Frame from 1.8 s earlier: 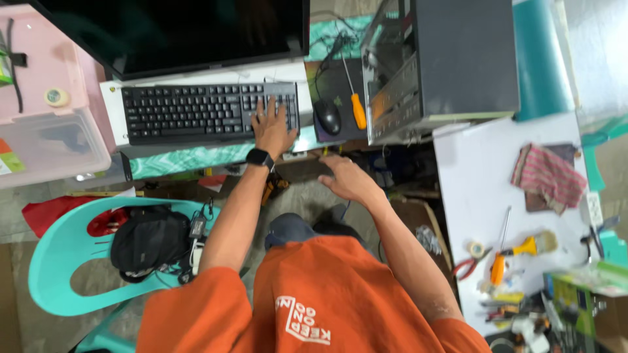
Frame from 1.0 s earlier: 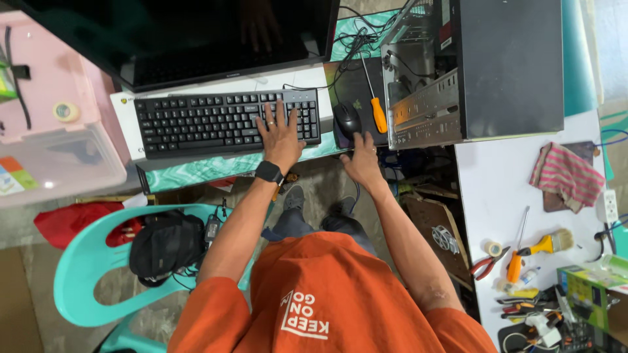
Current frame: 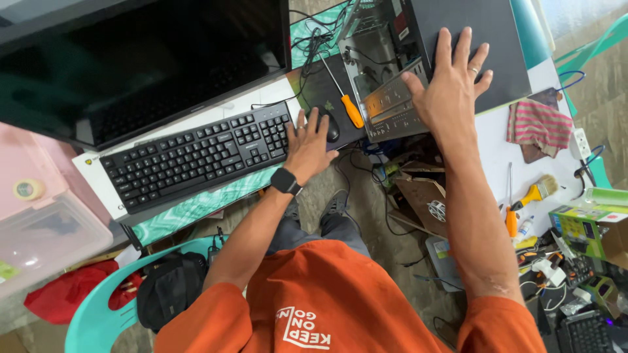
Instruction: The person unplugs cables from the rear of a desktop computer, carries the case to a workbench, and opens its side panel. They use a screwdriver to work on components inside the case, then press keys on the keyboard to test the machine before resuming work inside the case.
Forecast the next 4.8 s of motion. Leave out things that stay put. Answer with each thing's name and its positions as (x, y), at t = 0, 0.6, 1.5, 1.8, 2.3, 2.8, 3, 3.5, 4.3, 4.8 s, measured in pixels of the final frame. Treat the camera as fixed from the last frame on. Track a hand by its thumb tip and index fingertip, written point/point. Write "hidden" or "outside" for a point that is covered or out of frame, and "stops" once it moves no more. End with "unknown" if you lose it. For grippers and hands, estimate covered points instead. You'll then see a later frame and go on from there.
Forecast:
open desktop computer case: (432, 59) (439, 65) (459, 68) (460, 74) (462, 67) (469, 59) (466, 61) (463, 61) (461, 53) (461, 53)
left hand: (335, 156)/(324, 116) (382, 147)/(369, 104) (397, 141)/(392, 90) (399, 147)/(393, 98) (409, 146)/(402, 97) (417, 48)/(399, 14) (407, 44)/(396, 15) (387, 50)/(395, 13) (389, 41)/(394, 8) (388, 43)/(394, 11)
right hand: (405, 76)/(447, 30) (481, 53)/(520, 14) (532, 42)/(553, 26) (535, 50)/(558, 32) (541, 58)/(568, 22) (547, 44)/(576, 3) (544, 41)/(570, 15) (535, 34)/(572, 16) (539, 40)/(569, 15) (540, 39)/(568, 13)

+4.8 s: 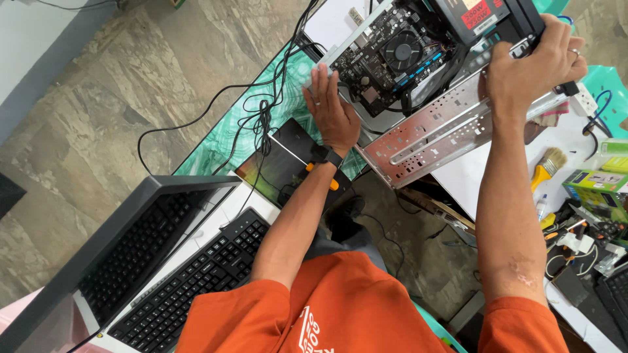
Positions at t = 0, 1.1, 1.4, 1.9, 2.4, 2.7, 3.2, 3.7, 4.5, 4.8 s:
open desktop computer case: (424, 78) (428, 102) (428, 107) (428, 106) (428, 108) (428, 109) (428, 111) (429, 112) (429, 105) (430, 106)
left hand: (340, 100)/(333, 71) (341, 115)/(338, 85) (344, 119)/(340, 87) (345, 117)/(341, 85) (344, 120)/(341, 87) (344, 120)/(341, 88) (345, 122)/(342, 91) (344, 124)/(343, 93) (346, 118)/(347, 88) (346, 118)/(348, 89)
right hand: (510, 56)/(537, 24) (504, 68)/(537, 45) (506, 77)/(533, 54) (505, 75)/(533, 52) (505, 75)/(533, 54) (505, 79)/(535, 55) (503, 82)/(535, 55) (503, 82)/(535, 58) (505, 73)/(535, 52) (505, 75)/(535, 53)

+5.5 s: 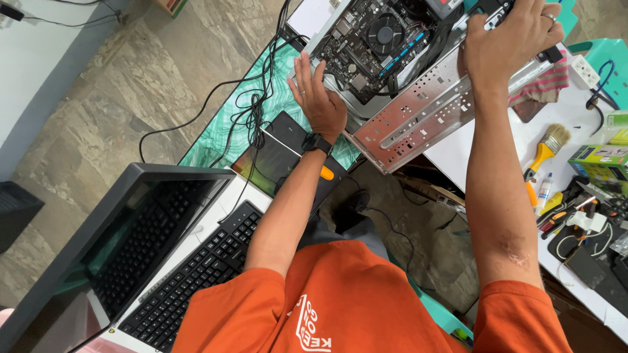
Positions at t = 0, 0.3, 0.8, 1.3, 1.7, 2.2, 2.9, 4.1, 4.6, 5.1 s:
open desktop computer case: (407, 66) (407, 66) (409, 60) (403, 49) (391, 41) (385, 36) (391, 35) (385, 57) stops
left hand: (325, 87)/(323, 55) (323, 87)/(323, 55) (323, 83)/(322, 50) (317, 87)/(300, 46) (332, 101)/(297, 90) (337, 99)/(304, 87) (351, 87)/(316, 77) (299, 253)/(300, 239) (303, 261)/(304, 250) (301, 259)/(301, 250)
right hand: (484, 24)/outside (483, 23)/outside (483, 18)/outside outside outside (478, 4)/outside (467, 8)/outside (325, 233)/(315, 224) (313, 211)/(309, 196) (274, 211)/(271, 200)

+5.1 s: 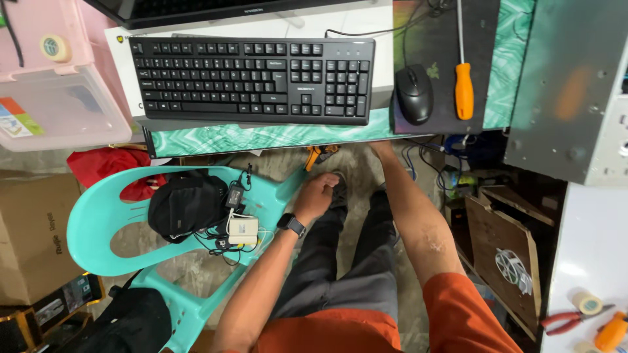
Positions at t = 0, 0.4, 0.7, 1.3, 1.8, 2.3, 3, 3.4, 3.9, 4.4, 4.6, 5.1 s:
left hand: (333, 180)/(341, 173) (337, 176)/(344, 168) (346, 177)/(353, 169) (400, 180)/(412, 174) (558, 137)/(575, 139) outside outside outside outside outside outside outside
right hand: (349, 117)/(357, 104) (346, 115)/(349, 102) (364, 105)/(363, 100) (418, 154)/(414, 139) (583, 144)/(575, 122) outside outside outside outside outside outside outside

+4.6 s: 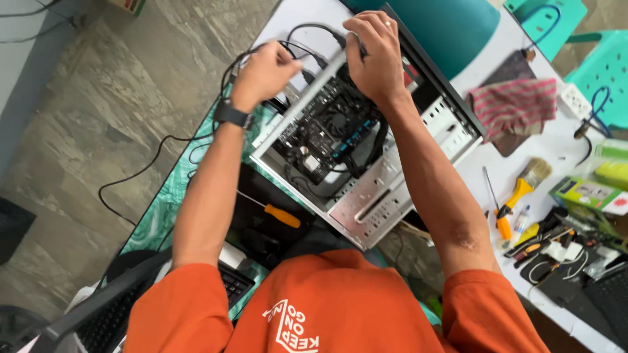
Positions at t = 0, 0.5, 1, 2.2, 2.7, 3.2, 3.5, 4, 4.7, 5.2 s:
orange-handled screwdriver: (498, 215) (498, 215) (498, 215) (498, 215) (498, 215) (498, 215) (498, 215) (498, 215) (498, 215) (522, 240)
left hand: (302, 63)/(287, 59) (374, 130)/(367, 126) (479, 227)/(469, 224) (491, 284)/(496, 278) (534, 318)/(544, 310) (545, 309)/(551, 297) (531, 301)/(532, 291) (519, 287)/(517, 274) (495, 270)/(492, 258) (476, 254)/(476, 244)
right hand: (349, 35)/(347, 26) (473, 123)/(471, 120) (550, 202)/(547, 197) (517, 294)/(525, 291) (577, 312)/(595, 316) (611, 306)/outside (593, 296)/(612, 302) (552, 265)/(562, 259) (509, 248)/(518, 242) (499, 234)/(511, 226)

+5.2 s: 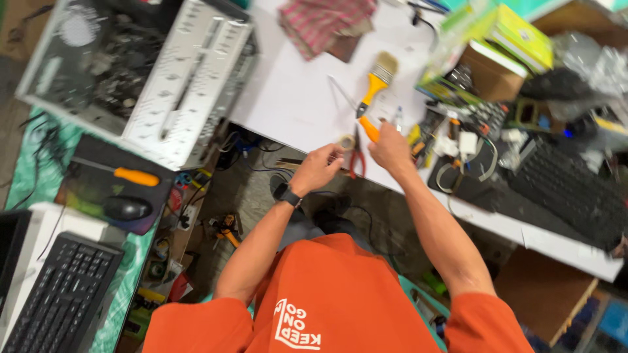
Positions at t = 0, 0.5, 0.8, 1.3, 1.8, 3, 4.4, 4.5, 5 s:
orange-handled screwdriver: (361, 120) (346, 83) (324, 80) (163, 26) (132, 41) (137, 47) (150, 19) (136, 18) (38, 77)
left hand: (342, 160)/(342, 151) (288, 131)/(289, 123) (262, 126)/(262, 118) (203, 83)/(186, 66) (186, 52)/(147, 46) (189, 49)/(146, 54) (137, 40)/(97, 21) (140, 42)/(107, 23) (48, 89)/(60, 84)
right hand: (371, 138)/(381, 126) (334, 81)/(346, 77) (315, 65)/(329, 55) (169, 3)/outside (135, 20)/(123, 2) (135, 29)/(132, 15) outside outside (119, 83)/(124, 85)

